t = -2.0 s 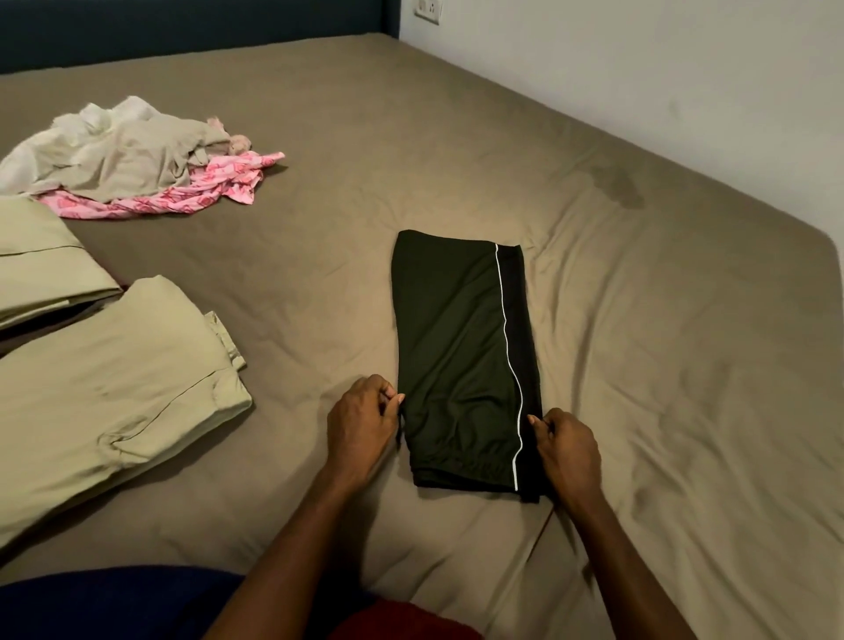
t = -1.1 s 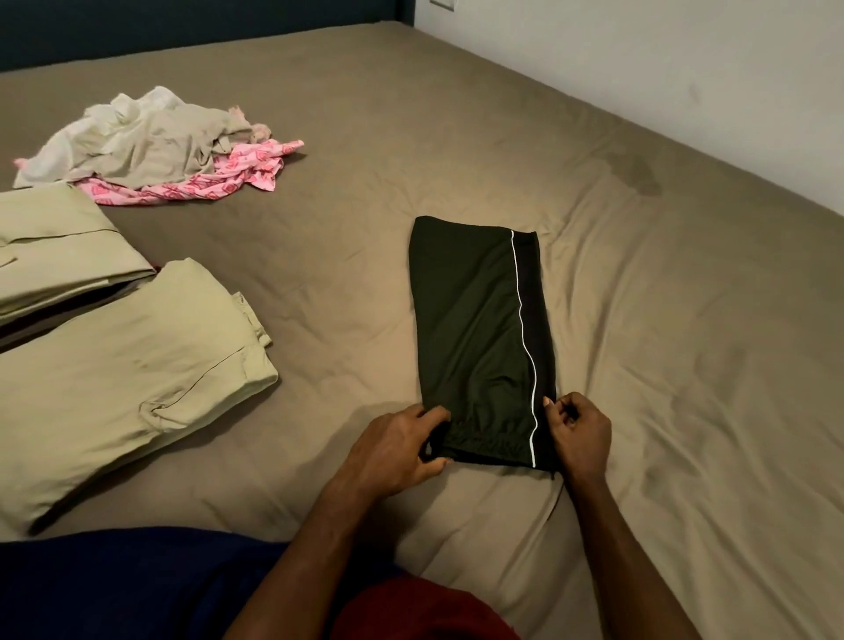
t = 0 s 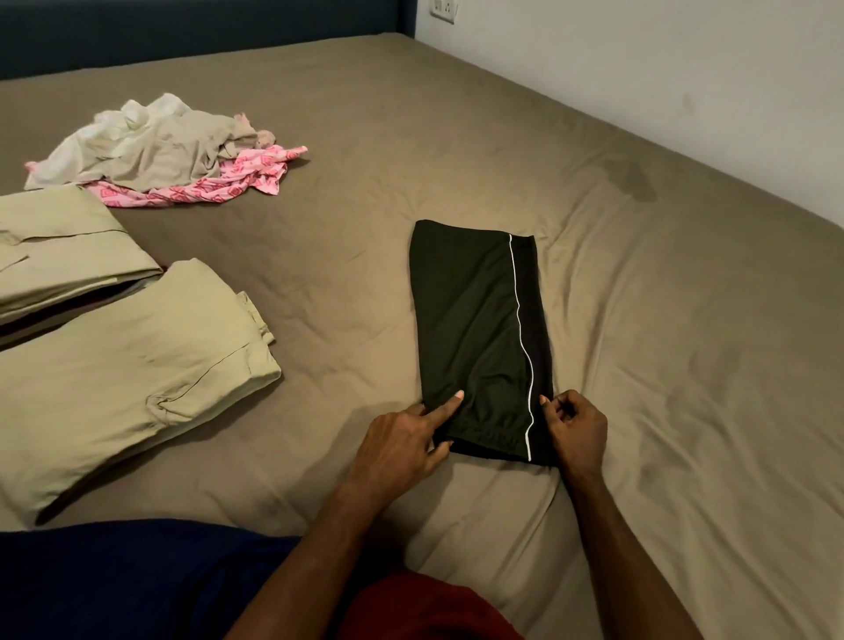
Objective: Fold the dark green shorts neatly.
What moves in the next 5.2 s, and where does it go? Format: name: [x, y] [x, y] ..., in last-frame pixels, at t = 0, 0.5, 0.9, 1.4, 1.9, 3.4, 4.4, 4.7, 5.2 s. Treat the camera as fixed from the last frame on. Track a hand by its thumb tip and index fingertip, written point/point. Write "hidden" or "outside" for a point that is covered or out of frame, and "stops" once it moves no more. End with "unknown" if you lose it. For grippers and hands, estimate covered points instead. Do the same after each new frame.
dark green shorts with white stripe: [483, 343] [482, 341] [483, 341] [484, 341] [479, 277] [469, 281] [434, 326] [437, 314] [420, 352]
left hand: [450, 442]/[464, 390] [438, 446]/[448, 419] [441, 450]/[456, 405] [414, 419]/[450, 383] [451, 235]/[441, 258] [399, 321]/[398, 308] [362, 379]/[363, 352] [340, 302]/[344, 298] [324, 254]/[332, 275]
right hand: [544, 402]/[555, 418] [545, 401]/[553, 416] [551, 406]/[559, 416] [544, 397]/[521, 369] [525, 257]/[516, 271] [534, 339]/[540, 319] [498, 389]/[490, 360] [502, 315]/[503, 294] [477, 272]/[473, 291]

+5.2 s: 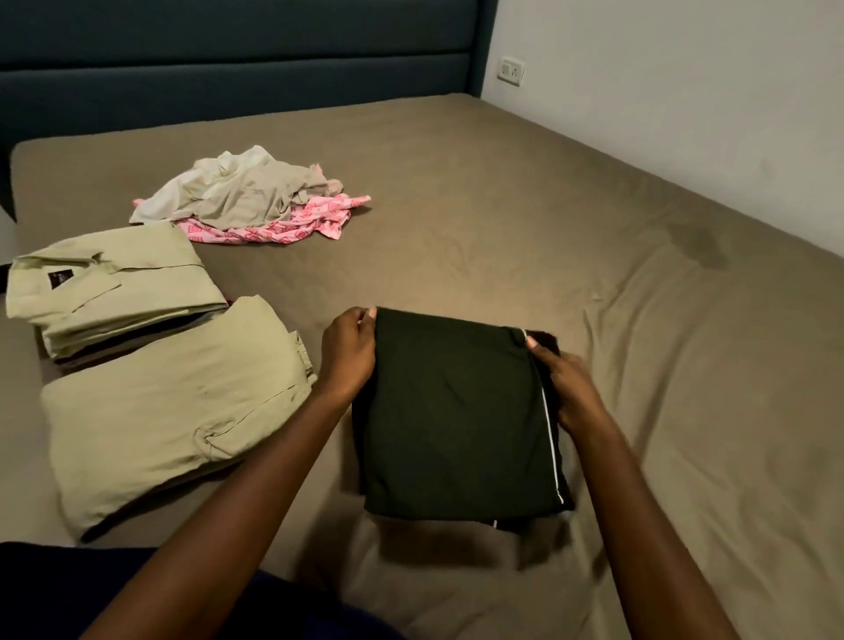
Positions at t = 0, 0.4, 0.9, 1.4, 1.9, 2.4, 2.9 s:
dark green shorts with white stripe: [459, 416] [455, 429] [448, 429] [458, 432] [453, 431] [419, 411] [191, 380]
left hand: [375, 309]/[380, 328] [422, 411]/[426, 371] [422, 426]/[377, 378] [383, 412]/[363, 414] [391, 412]/[393, 415] [356, 400]/[357, 378] [115, 393]/[111, 384]
right hand: [526, 339]/[520, 357] [493, 387]/[517, 359] [499, 393]/[530, 388] [524, 401]/[523, 413] [512, 413]/[502, 414] [479, 368]/[469, 356] [258, 322]/[255, 328]

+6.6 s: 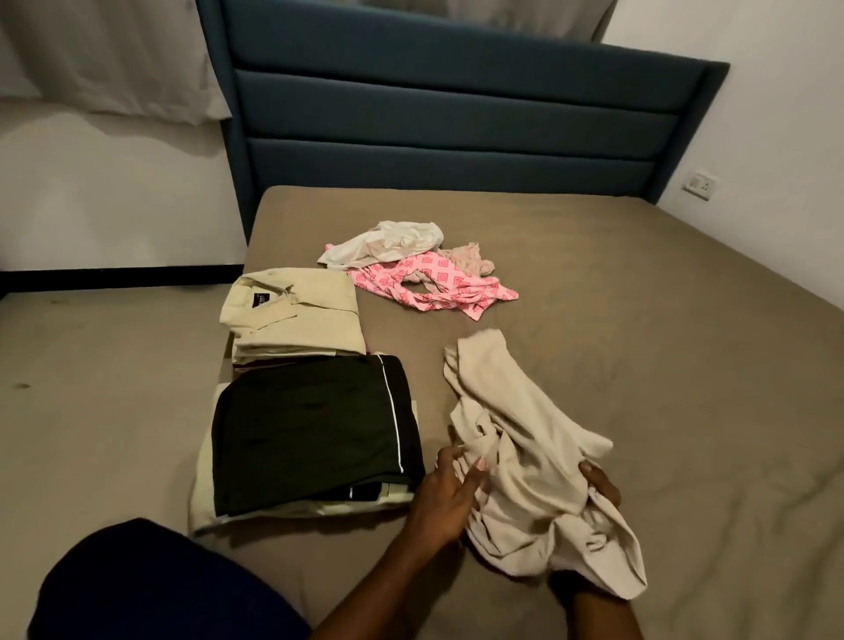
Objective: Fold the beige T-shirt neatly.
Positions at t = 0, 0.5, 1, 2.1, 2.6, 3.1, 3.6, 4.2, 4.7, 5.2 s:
beige T-shirt: [534, 462] [564, 493] [583, 386] [556, 450] [607, 420] [599, 413] [563, 466] [567, 452] [561, 451] [573, 444]
left hand: [486, 461]/[471, 453] [465, 424]/[457, 431] [438, 275]/[427, 315] [437, 396]/[447, 393] [439, 263]/[452, 256] [528, 253]/[509, 226] [513, 503]/[477, 511] [494, 440]/[487, 446] [555, 466]/[503, 373] [533, 449]/[543, 451]

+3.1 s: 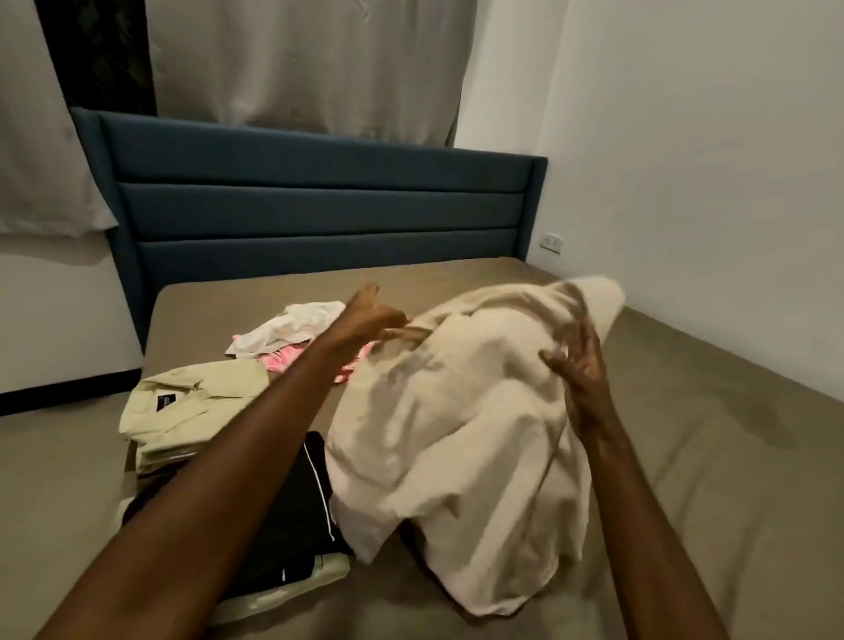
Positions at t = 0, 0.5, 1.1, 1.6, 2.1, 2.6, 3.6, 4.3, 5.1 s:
beige T-shirt: [468, 435] [466, 499] [461, 483] [458, 482] [460, 474] [459, 499] [440, 493] [456, 492] [468, 502]
left hand: [406, 323]/[390, 303] [439, 542]/[410, 562] [415, 488]/[409, 495] [463, 495]/[410, 425] [444, 485]/[452, 484] [420, 489]/[397, 500] [324, 429]/[314, 429] [294, 424]/[295, 417] [288, 423]/[300, 426]
right hand: [532, 355]/[568, 314] [553, 512]/[565, 526] [563, 518]/[556, 487] [499, 481]/[510, 486] [545, 447]/[565, 459] [552, 511]/[551, 518] [526, 417]/[525, 408] [615, 475]/[609, 469] [669, 522]/[658, 504]

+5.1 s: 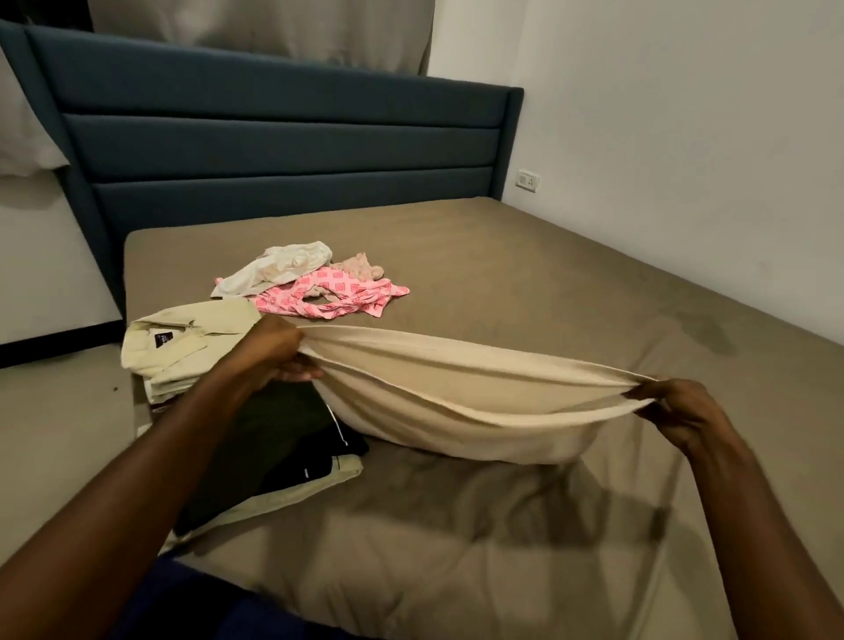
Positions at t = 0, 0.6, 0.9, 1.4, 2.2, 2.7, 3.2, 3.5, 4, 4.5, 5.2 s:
beige T-shirt: [468, 399] [490, 293] [502, 197] [583, 332] [532, 465] [531, 456] [523, 427] [517, 410] [514, 406] [511, 410] [540, 394]
left hand: [300, 342]/[311, 344] [379, 160]/[379, 156] [386, 56]/[392, 44] [370, 333]/[385, 334] [358, 568]/[365, 565] [408, 524]/[404, 522] [431, 369]/[409, 371] [438, 327]/[410, 331] [389, 320]/[378, 316] [398, 324]/[383, 327] [586, 322]/[572, 329]
right hand: [633, 402]/[626, 388] [620, 223]/[623, 221] [687, 134]/[683, 116] [762, 356]/[775, 321] [746, 637]/[722, 614] [689, 516]/[689, 519] [611, 363]/[620, 382] [615, 364]/[620, 373] [628, 367]/[630, 363] [629, 364]/[631, 363] [618, 360]/[624, 359]

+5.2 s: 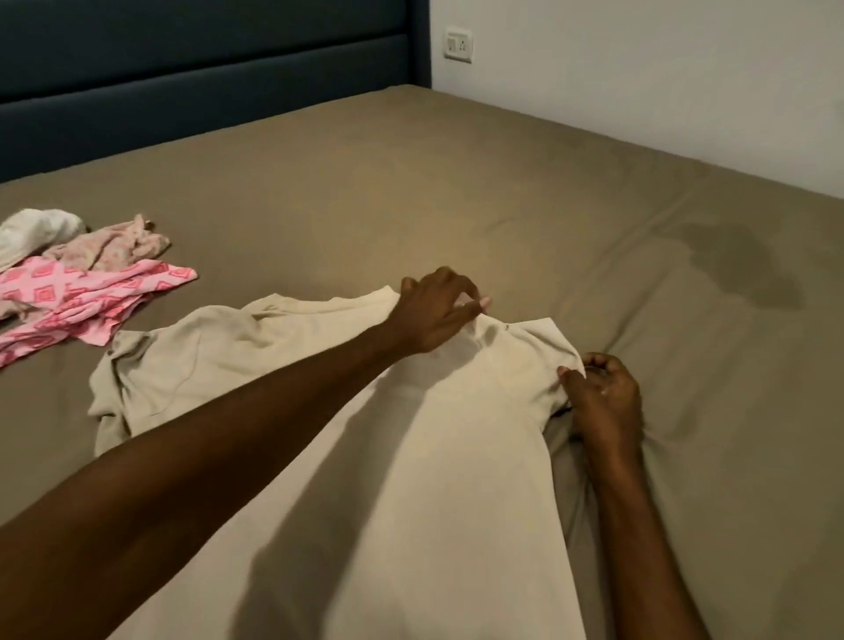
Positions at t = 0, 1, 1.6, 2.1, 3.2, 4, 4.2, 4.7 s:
beige T-shirt: [382, 482] [405, 463] [379, 477] [328, 520] [299, 474] [276, 469] [290, 480] [247, 521]
left hand: [485, 300]/[472, 309] [567, 310]/[565, 319] [449, 314]/[458, 306] [133, 398]/[103, 378] [51, 361]/[70, 380] [58, 345]/[67, 360] [28, 425]/outside [14, 591]/outside
right hand: [558, 368]/[573, 363] [558, 375]/[573, 386] [495, 376]/[514, 349] [479, 386]/[525, 352] [248, 306]/[257, 304] [253, 307]/[267, 310] [239, 306]/[265, 307] [95, 391]/[128, 394]

